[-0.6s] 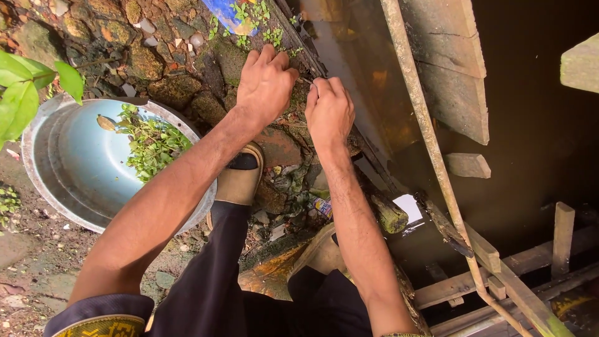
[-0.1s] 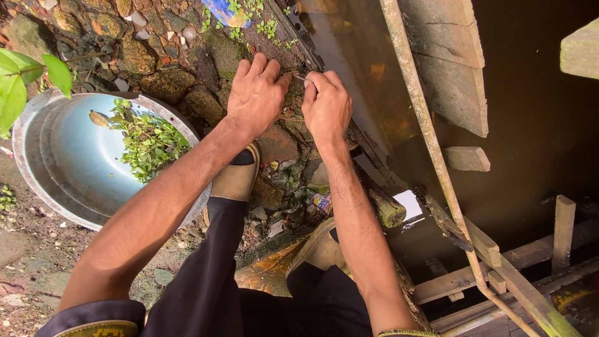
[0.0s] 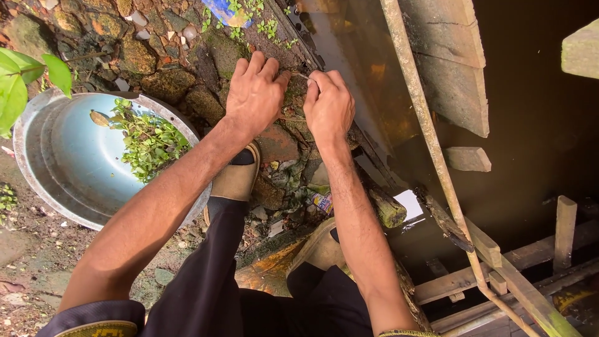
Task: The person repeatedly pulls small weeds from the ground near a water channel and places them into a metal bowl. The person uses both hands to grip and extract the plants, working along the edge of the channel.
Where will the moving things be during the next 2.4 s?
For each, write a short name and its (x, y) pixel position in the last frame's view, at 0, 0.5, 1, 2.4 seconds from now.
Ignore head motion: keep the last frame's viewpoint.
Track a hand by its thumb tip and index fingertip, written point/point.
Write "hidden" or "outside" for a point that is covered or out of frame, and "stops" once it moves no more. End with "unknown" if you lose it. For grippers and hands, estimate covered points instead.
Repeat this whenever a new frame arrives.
left hand: (279, 89)/(284, 73) (283, 86)/(289, 68) (279, 89)/(289, 69) (289, 98)/(287, 68)

